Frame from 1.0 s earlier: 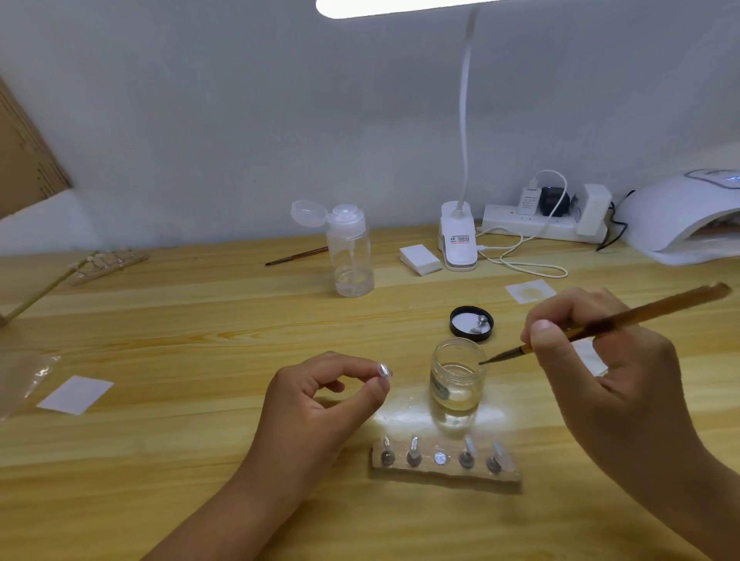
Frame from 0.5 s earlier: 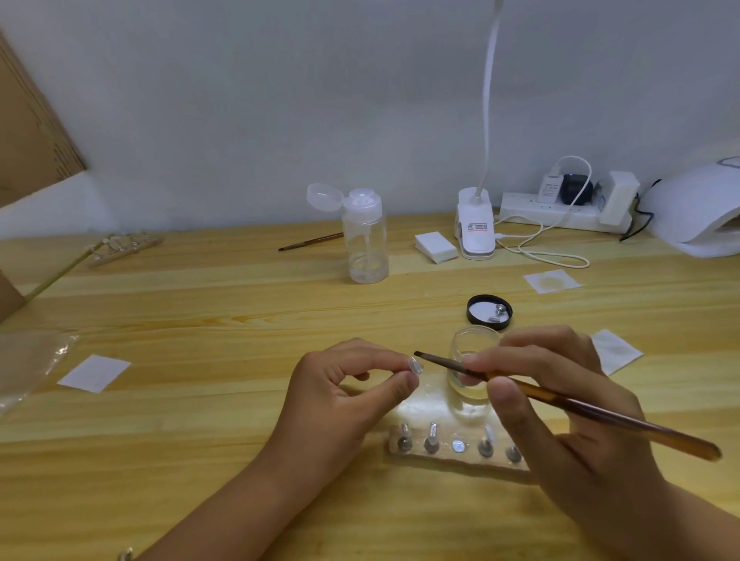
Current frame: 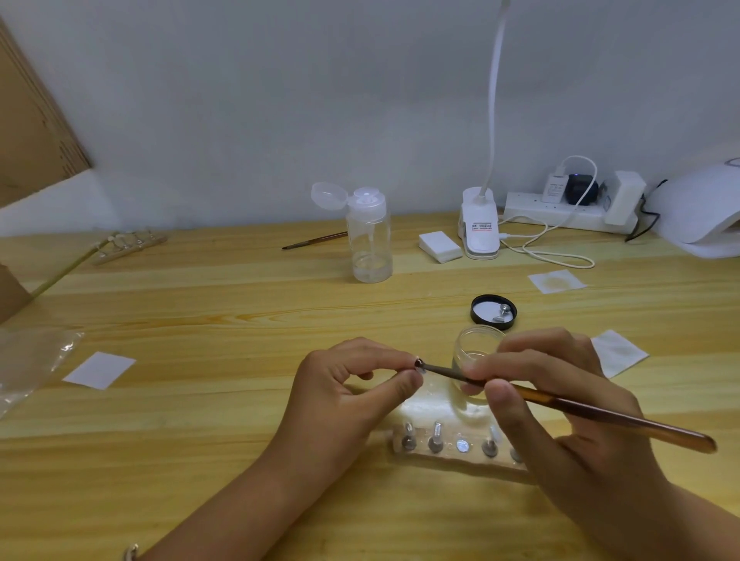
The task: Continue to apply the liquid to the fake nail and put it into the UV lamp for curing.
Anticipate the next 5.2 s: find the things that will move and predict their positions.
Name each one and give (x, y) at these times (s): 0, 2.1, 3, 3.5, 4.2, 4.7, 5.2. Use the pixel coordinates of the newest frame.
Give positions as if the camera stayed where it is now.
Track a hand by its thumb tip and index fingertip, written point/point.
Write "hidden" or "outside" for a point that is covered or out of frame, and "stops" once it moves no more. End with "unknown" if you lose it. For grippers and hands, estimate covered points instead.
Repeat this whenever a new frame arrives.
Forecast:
brown-handled nail brush: (567, 405) (577, 411) (575, 408) (579, 410) (583, 394) (581, 392) (574, 389)
right hand: (490, 382)/(465, 378) (480, 365)/(451, 370) (504, 370)/(468, 370) (505, 372)/(468, 372) (514, 363)/(479, 362) stops

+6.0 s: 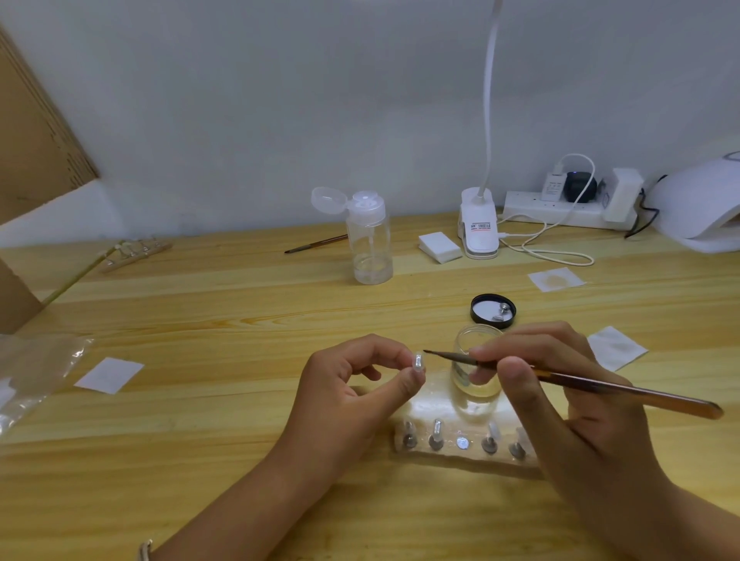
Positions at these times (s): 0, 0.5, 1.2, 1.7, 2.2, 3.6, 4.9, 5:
brown-handled nail brush: (572, 381) (567, 382) (576, 385) (574, 397) (603, 357) (603, 341) (553, 324) (551, 324)
fake nail on metal peg: (419, 362) (420, 364) (420, 363) (417, 362) (425, 368) (448, 431) (425, 437) (425, 437)
fake nail on metal peg: (489, 438) (489, 438) (489, 438) (489, 438) (489, 438) (489, 438) (463, 443) (462, 440)
wooden nail holder strip: (466, 449) (466, 449) (466, 449) (466, 449) (466, 449) (461, 446) (433, 447) (433, 447)
left hand: (427, 372)/(420, 368) (427, 374)/(421, 369) (422, 376)/(424, 366) (421, 375)/(422, 367) (436, 381)/(431, 375) (467, 459)/(459, 430) (469, 438)/(462, 441) (468, 437)/(460, 437)
right hand: (509, 354)/(476, 356) (502, 360)/(472, 361) (515, 353)/(475, 362) (498, 372)/(473, 385) (535, 334)/(504, 356) (544, 320)/(514, 337) (513, 320)/(500, 338) (514, 323)/(503, 340)

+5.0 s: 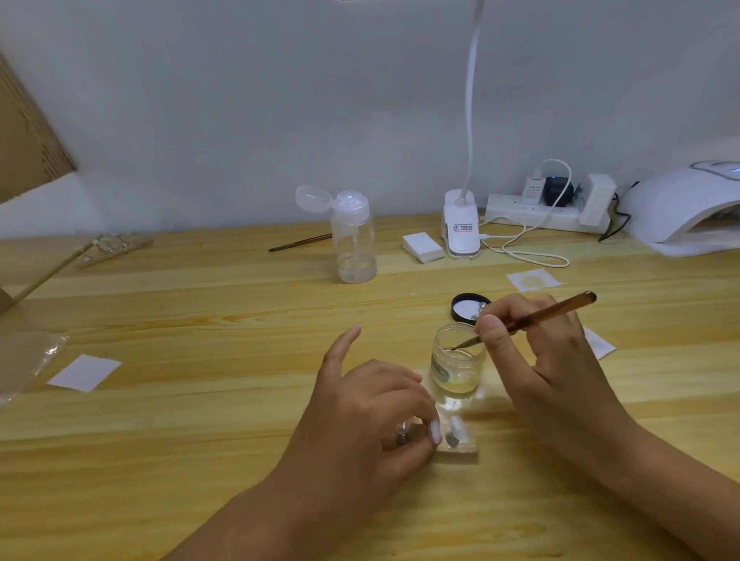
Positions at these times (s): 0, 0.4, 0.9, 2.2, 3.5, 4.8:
brown-handled nail brush: (524, 322) (519, 324) (528, 321) (535, 322) (574, 317) (567, 361)
fake nail on metal peg: (435, 431) (421, 391) (371, 345) (352, 330) (358, 333) (377, 345)
left hand: (444, 430)/(436, 430) (431, 395)/(427, 398) (381, 354)/(386, 343) (359, 341)/(368, 335) (365, 343)/(373, 335) (381, 354)/(387, 347)
right hand: (488, 320)/(479, 337) (484, 324)/(478, 337) (492, 322)/(484, 328) (513, 312)/(491, 324) (550, 303)/(521, 321) (540, 336)/(498, 324)

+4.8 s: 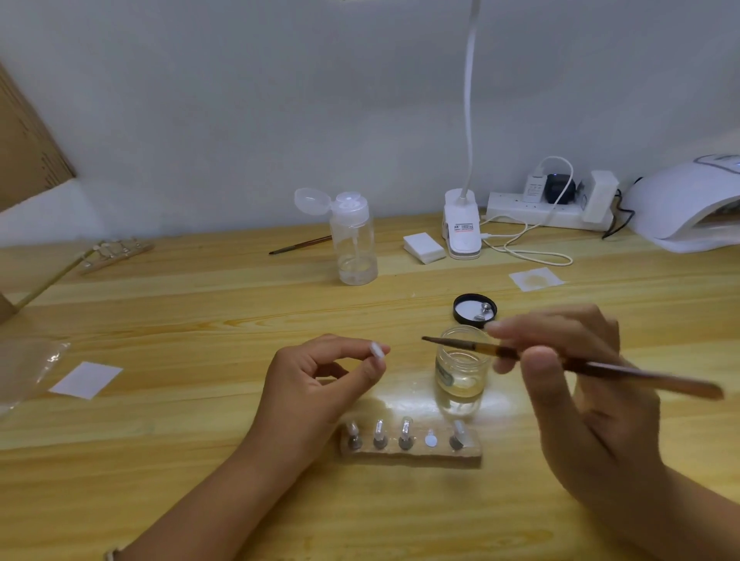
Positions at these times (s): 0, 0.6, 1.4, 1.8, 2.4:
brown-handled nail brush: (572, 364) (505, 389) (502, 390) (508, 391) (502, 390)
right hand: (544, 338)/(501, 327) (472, 369)/(445, 347) (471, 369)/(440, 361) (477, 366)/(442, 366) (471, 371)/(440, 354)

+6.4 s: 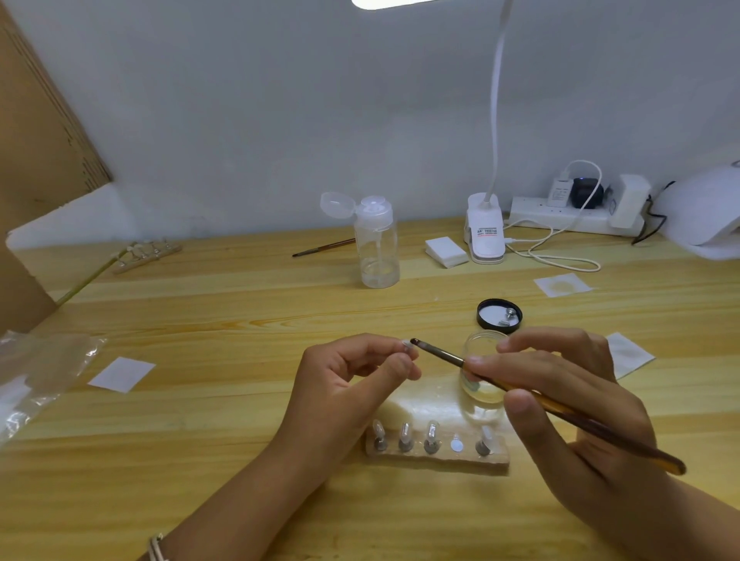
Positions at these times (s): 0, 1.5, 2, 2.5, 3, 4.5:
brown-handled nail brush: hidden (549, 405) (556, 405) (558, 399) (563, 386) (552, 402)
fake nail on metal peg: hidden (409, 347) (410, 347) (413, 349) (420, 358) (418, 365)

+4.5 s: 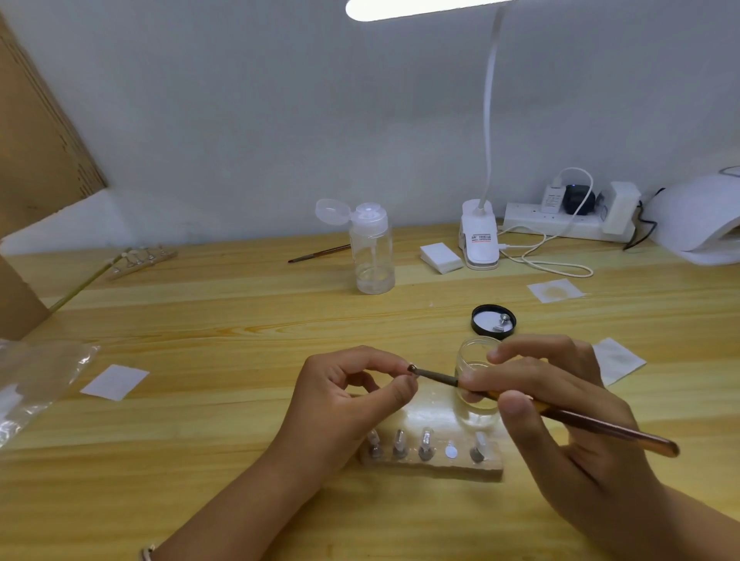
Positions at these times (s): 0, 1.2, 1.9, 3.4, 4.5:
brown-handled nail brush: (543, 408) (548, 398) (576, 372) (568, 339) (592, 331)
fake nail on metal peg: (412, 371) (411, 365) (471, 440) (460, 450) (460, 450)
fake nail on metal peg: (478, 449) (478, 449) (478, 449) (451, 404) (415, 359)
left hand: (417, 383)/(416, 373) (414, 374)/(416, 365) (468, 442)/(467, 439) (456, 394)/(449, 398) (417, 371)/(423, 369)
right hand: (514, 375)/(471, 374) (518, 367)/(478, 357) (543, 347)/(506, 346) (549, 320)/(514, 344) (575, 314)/(537, 344)

